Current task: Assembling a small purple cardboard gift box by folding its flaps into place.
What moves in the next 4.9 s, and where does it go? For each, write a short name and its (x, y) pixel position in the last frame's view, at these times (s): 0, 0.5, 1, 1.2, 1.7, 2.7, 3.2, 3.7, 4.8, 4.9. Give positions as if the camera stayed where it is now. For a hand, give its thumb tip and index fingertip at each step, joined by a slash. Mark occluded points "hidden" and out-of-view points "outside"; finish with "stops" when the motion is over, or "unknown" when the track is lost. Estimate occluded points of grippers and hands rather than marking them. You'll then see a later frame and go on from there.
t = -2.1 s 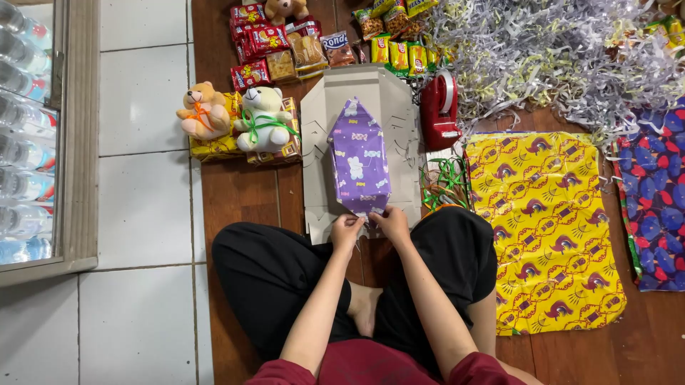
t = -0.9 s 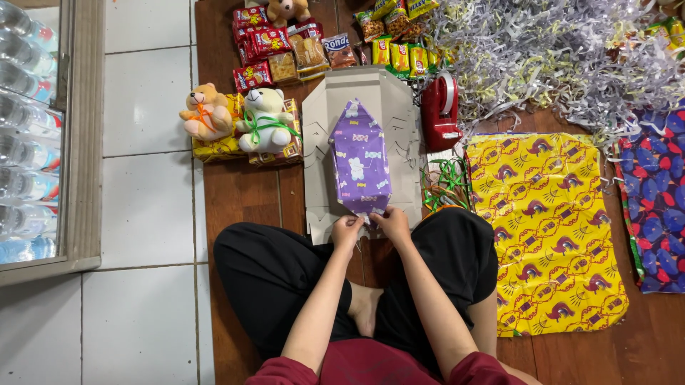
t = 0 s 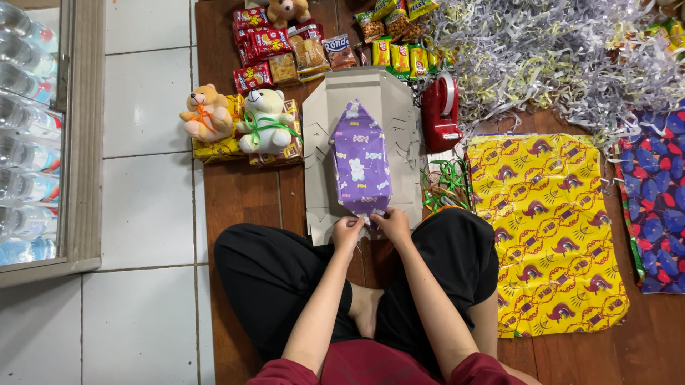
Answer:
left hand: (362, 222)/(359, 221) (358, 211)/(356, 201) (369, 214)/(372, 175) (365, 210)/(372, 176) (366, 209)/(373, 173) (367, 211)/(372, 175) (367, 210)/(373, 175) (365, 209)/(372, 175) (363, 203)/(372, 176) (363, 202)/(371, 176)

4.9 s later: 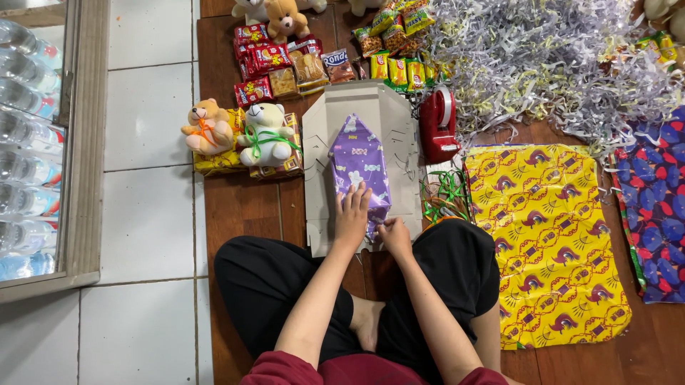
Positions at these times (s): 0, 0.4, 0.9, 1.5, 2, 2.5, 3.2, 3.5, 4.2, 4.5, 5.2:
left hand: (362, 214)/(369, 189) (364, 222)/(368, 192) (368, 218)/(366, 190) (354, 220)/(344, 219) (353, 219)/(346, 218) (355, 225)/(350, 225) (355, 224)/(355, 224) (379, 244)/(368, 229) (362, 244)/(354, 232) (343, 230)/(343, 234) (354, 231)/(352, 229)
right hand: (379, 228)/(388, 226) (380, 229)/(386, 228) (383, 226)/(389, 224) (386, 219)/(391, 218) (400, 214)/(395, 218) (402, 209)/(398, 213) (379, 226)/(376, 217) (379, 227)/(375, 217) (381, 224)/(376, 222) (399, 213)/(403, 215) (376, 225)/(385, 220)

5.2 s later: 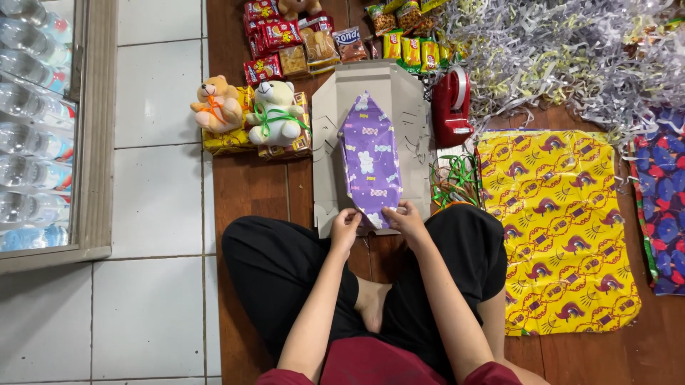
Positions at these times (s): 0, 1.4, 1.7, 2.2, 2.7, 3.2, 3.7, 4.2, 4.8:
left hand: (360, 214)/(358, 212) (369, 214)/(358, 211) (369, 214)/(359, 210) (379, 217)/(373, 218) (376, 219)/(371, 219) (380, 227)/(372, 225) (372, 226)/(369, 226) (374, 225)/(371, 225) (376, 226)/(369, 220)
right hand: (383, 209)/(392, 204) (381, 211)/(391, 206) (381, 210)/(390, 207) (382, 211)/(390, 206) (377, 221)/(384, 212) (375, 220)/(382, 210) (371, 225)/(374, 220) stops

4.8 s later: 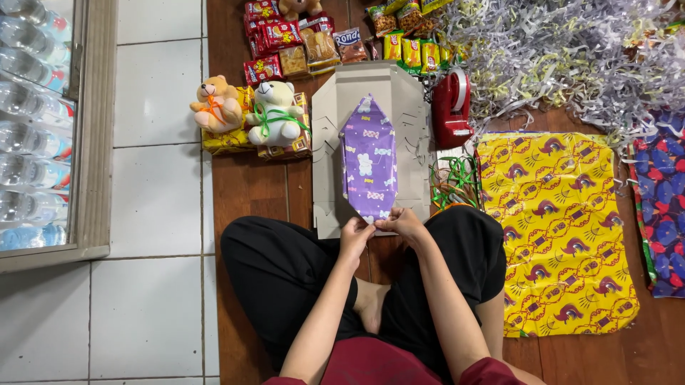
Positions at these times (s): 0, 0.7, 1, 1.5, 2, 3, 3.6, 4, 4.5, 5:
purple patterned gift box: (369, 158) (370, 158) (370, 157) (369, 158) (372, 159) (413, 150) (392, 158) (388, 169) (381, 188) (391, 178)
left hand: (376, 225)/(370, 220) (371, 215)/(367, 214) (375, 212)/(372, 216) (375, 208)/(370, 212) (342, 191)/(336, 185) (402, 194)/(382, 157) (404, 190)/(386, 168) (407, 206)/(378, 179) (411, 230)/(376, 202) (395, 225)/(373, 189)
right hand: (371, 224)/(380, 221) (371, 219)/(378, 215) (375, 212)/(380, 212) (373, 212)/(379, 213) (405, 205)/(406, 186) (443, 169)/(470, 137) (414, 234)/(400, 194) (421, 228)/(402, 193) (409, 199)/(415, 216) (492, 213)/(496, 195)

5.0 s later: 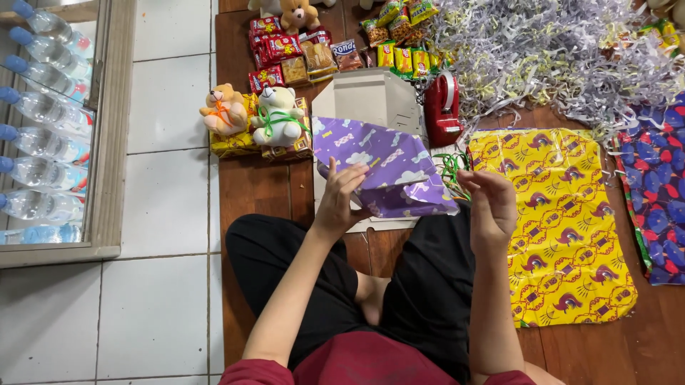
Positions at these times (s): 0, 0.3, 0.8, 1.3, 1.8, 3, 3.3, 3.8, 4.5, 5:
purple patterned gift box: (382, 167) (381, 163) (377, 165) (377, 172) (361, 164) (365, 163) stops
left hand: (387, 209)/(365, 175) (385, 206)/(366, 176) (378, 200)/(368, 170) (360, 187)/(373, 184) (333, 218)/(332, 209) (371, 226)/(371, 227) (377, 226)/(380, 227) (378, 227)/(376, 227) (358, 201)/(348, 203) (361, 209)/(345, 204)
right hand: (475, 192)/(476, 173) (442, 193)/(436, 178) (433, 184)/(439, 168) (414, 187)/(409, 188) (379, 187)/(388, 179) (370, 211)/(376, 205) (371, 216)/(379, 214) (371, 212)/(378, 215) (387, 199)/(398, 201) (383, 204)/(397, 197)

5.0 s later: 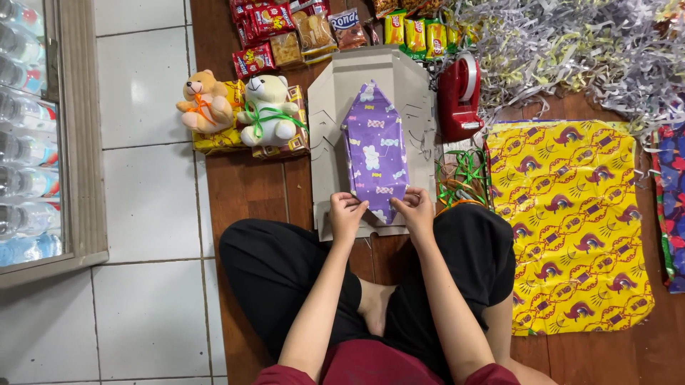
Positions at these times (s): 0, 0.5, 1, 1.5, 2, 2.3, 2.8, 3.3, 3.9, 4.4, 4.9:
left hand: (367, 203)/(348, 196) (366, 200)/(348, 196) (364, 202)/(347, 200) (379, 181)/(377, 182) (378, 174)/(378, 176) (378, 173)/(378, 176) (374, 186)/(389, 174) (371, 195)/(390, 176) (381, 189)/(388, 179) (378, 190)/(390, 177) (383, 193)/(392, 190)
right hand: (391, 200)/(407, 190) (390, 200)/(402, 193) (388, 200)/(400, 197) (391, 199)/(403, 200) (384, 213)/(390, 213) (383, 207)/(385, 209) (383, 201)/(386, 202) (383, 200)/(385, 202) (391, 194)/(386, 200) (420, 195)/(422, 190) (400, 209)/(408, 192)

